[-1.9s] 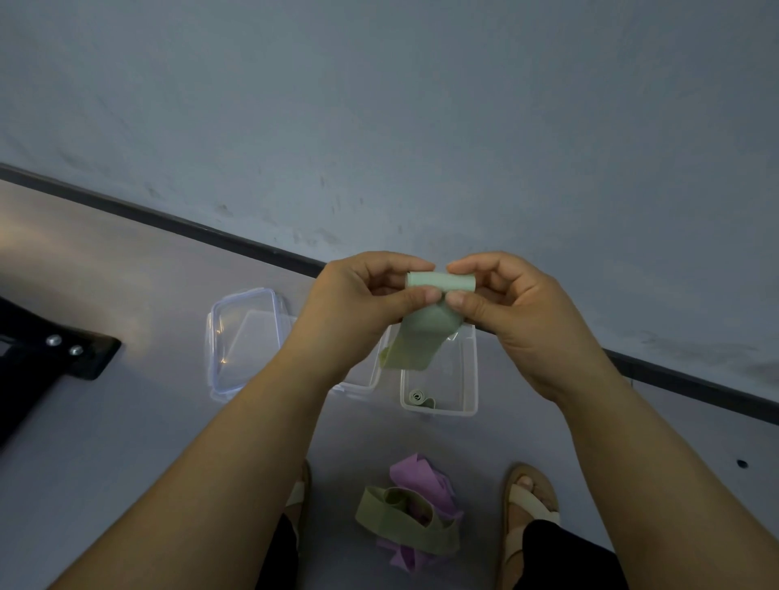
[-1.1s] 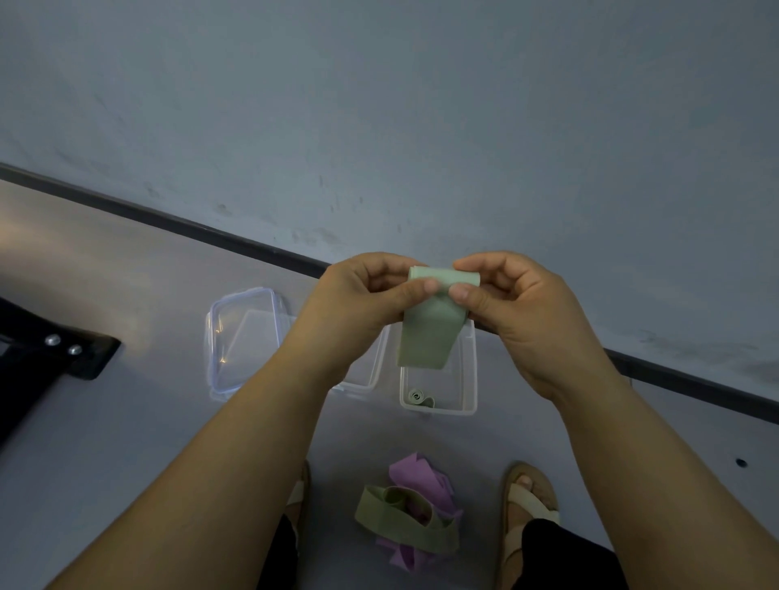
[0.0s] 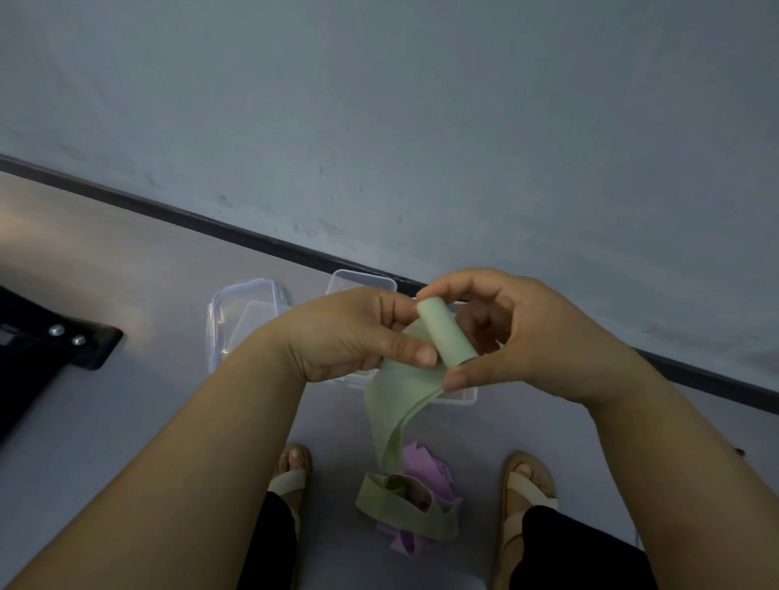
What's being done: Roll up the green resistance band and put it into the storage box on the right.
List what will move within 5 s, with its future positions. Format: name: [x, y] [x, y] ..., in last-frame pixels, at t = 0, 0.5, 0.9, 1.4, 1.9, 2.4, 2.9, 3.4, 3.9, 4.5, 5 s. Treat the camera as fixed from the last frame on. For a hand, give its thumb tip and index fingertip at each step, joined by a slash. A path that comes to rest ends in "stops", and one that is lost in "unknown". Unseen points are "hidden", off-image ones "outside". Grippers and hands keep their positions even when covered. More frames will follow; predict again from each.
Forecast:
light green resistance band: [420, 362] [408, 367] [405, 370] [410, 369] [412, 298] [440, 295] [437, 291] [433, 293] [440, 292] [444, 299] [443, 304]
left hand: [446, 363]/[468, 350] [436, 334]/[457, 343] [452, 359]/[449, 356] [455, 340]/[451, 349] [432, 265]/[427, 263] [427, 257]/[436, 245] [425, 247]/[441, 238] [412, 234]/[430, 233] [428, 250]/[432, 233] [438, 260]/[441, 248] [437, 281]/[442, 250]
right hand: [437, 410]/[411, 308] [430, 399]/[404, 298] [433, 402]/[402, 311] [439, 394]/[407, 316] [455, 254]/[433, 270] [451, 252]/[450, 247] [461, 249]/[459, 219] [447, 261]/[433, 239] [467, 247]/[446, 239] [452, 259]/[451, 243] [461, 254]/[445, 257]

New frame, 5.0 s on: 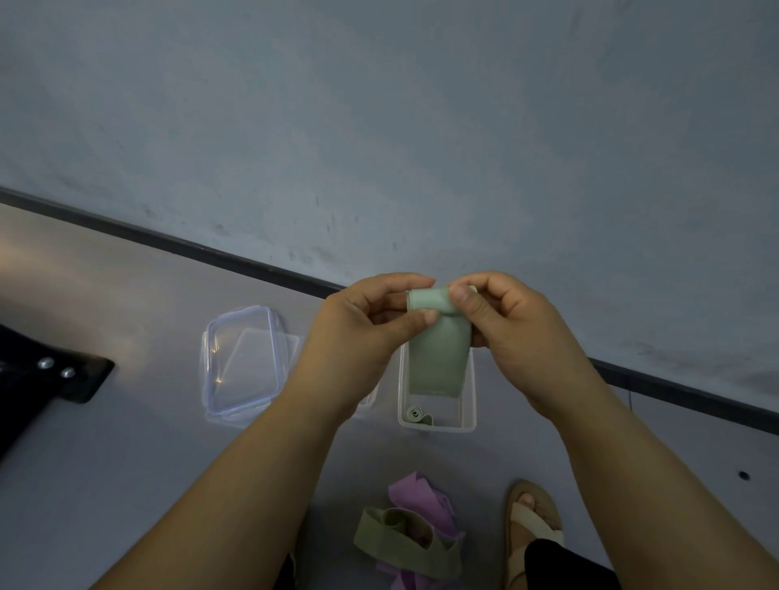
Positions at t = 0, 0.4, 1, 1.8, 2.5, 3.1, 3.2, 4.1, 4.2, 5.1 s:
light green resistance band: [439, 338] [441, 337] [433, 334] [433, 334] [431, 336] [431, 332] [431, 331] [414, 384] [418, 383] [418, 392]
left hand: [434, 315]/[438, 285] [440, 304]/[438, 288] [433, 317]/[434, 285] [424, 314]/[426, 287] [423, 302]/[432, 299] [426, 314]/[424, 279] [423, 311]/[420, 277] [441, 376]/[446, 375] [433, 393]/[451, 375] [433, 371]/[442, 382]
right hand: [457, 290]/[440, 291] [447, 299]/[444, 282] [456, 291]/[432, 291] [445, 308]/[438, 282] [431, 310]/[436, 286] [440, 297]/[434, 290] [441, 298]/[436, 287] [422, 441]/[392, 333] [432, 432]/[399, 333] [428, 431]/[402, 343]

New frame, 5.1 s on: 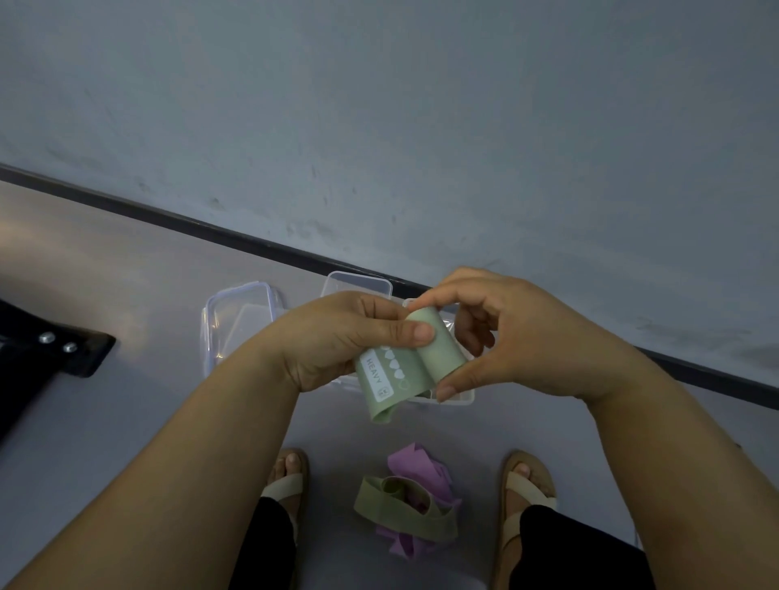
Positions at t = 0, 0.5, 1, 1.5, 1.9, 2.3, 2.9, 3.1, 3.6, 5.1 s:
light green resistance band: [414, 358] [407, 287] [433, 285] [429, 276] [431, 278] [422, 281] [425, 276] [426, 275] [419, 280] [446, 314]
left hand: [429, 337]/[438, 349] [407, 266]/[417, 267] [420, 264]/[434, 259] [414, 272]/[420, 247] [418, 283]/[423, 247] [411, 266]/[420, 264] [420, 280]/[418, 250] [420, 282]/[418, 250] [413, 288]/[411, 269] [453, 330]/[445, 292]
right hand: [424, 395]/[398, 308] [445, 252]/[418, 262] [449, 260]/[440, 247] [458, 256]/[438, 242] [449, 261]/[436, 252] [433, 278]/[426, 250] [448, 258]/[427, 279] [448, 261]/[429, 272] [430, 283]/[428, 260] [437, 326]/[438, 296]

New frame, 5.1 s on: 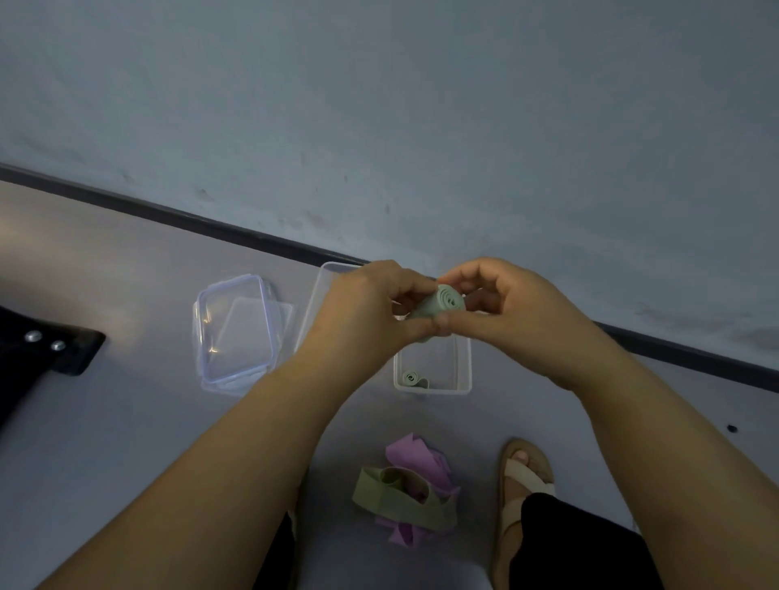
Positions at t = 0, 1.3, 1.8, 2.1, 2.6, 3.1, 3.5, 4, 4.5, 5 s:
light green resistance band: [441, 303] [443, 372] [437, 379] stops
light green resistance band: [404, 500] [404, 500] [404, 500] [404, 500] [404, 500] [404, 500] [404, 500] [404, 500] [400, 498] [394, 461]
left hand: [448, 319]/[439, 280] [405, 384]/[411, 384] [392, 401]/[401, 398] [397, 395]/[402, 397] [394, 399]/[404, 395] [395, 394]/[402, 394] [397, 394]/[401, 397] [394, 382]/[400, 382] [388, 502]/[388, 473] [376, 443]/[376, 450]
right hand: [431, 315]/[432, 285] [438, 375]/[441, 365] [434, 383]/[432, 373] [433, 385]/[432, 373] [433, 379]/[433, 368] [430, 377]/[431, 371] [430, 377]/[429, 372] [431, 371]/[430, 363] [414, 483]/[414, 470] [407, 430]/[409, 444]

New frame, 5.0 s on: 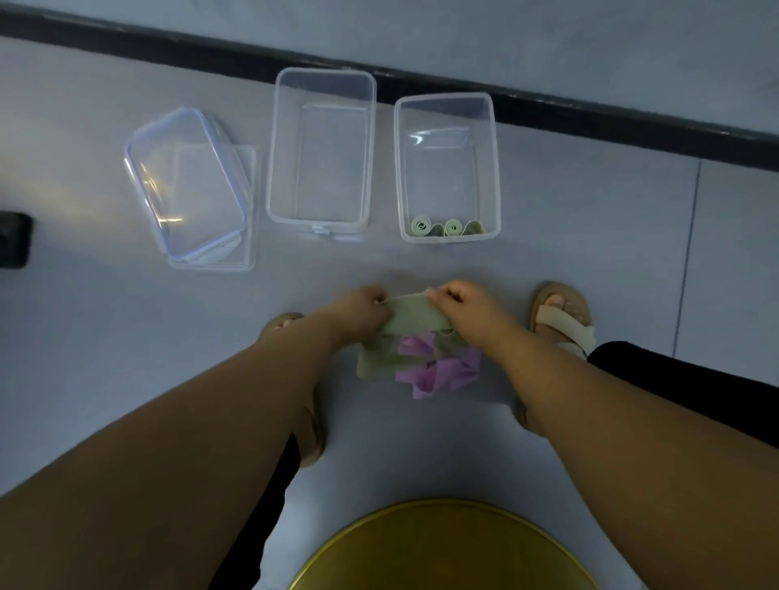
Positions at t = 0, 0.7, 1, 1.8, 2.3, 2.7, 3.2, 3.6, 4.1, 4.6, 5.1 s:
light green resistance band: [411, 326] [474, 186] [583, 32] [488, 13] outside outside outside outside [466, 49] [436, 101] [369, 198]
left hand: [387, 308]/[388, 316] outside/[389, 69] outside/[403, 14] outside [324, 7]/[341, 57] outside outside outside [203, 14]/[235, 32] outside outside

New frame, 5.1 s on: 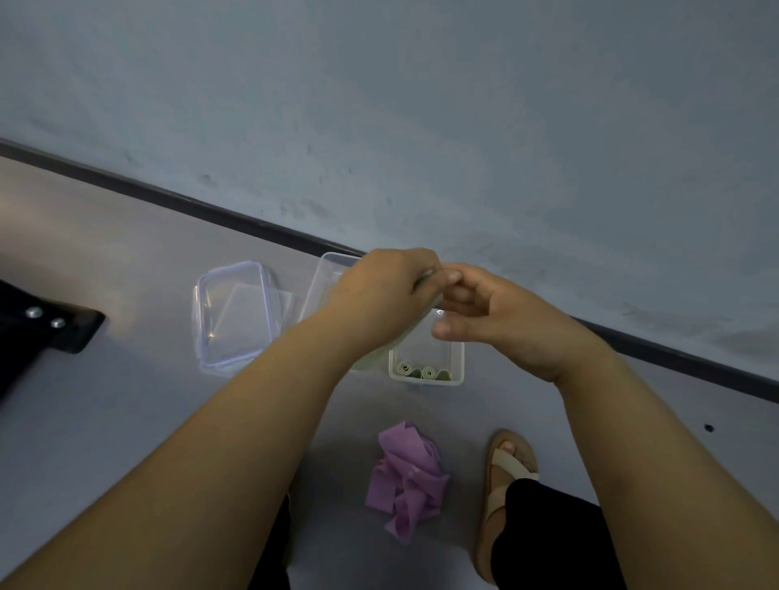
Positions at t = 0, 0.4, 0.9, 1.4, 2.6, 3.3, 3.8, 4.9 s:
light green resistance band: [380, 353] [437, 312] [440, 275] [440, 320] [441, 297] [449, 308] [438, 312] [424, 303]
left hand: [450, 266]/[432, 287] [428, 213]/[433, 249] [439, 242]/[456, 236] [438, 250]/[443, 249] [438, 254]/[439, 253] [437, 259]/[440, 256] [437, 267]/[439, 247] [443, 277]/[448, 254]
right hand: [433, 326]/[412, 281] [439, 267]/[430, 275] [451, 244]/[455, 226] [453, 253]/[449, 245] [451, 247]/[446, 238] [457, 253]/[442, 258] [445, 261]/[446, 250] [447, 262]/[436, 259]

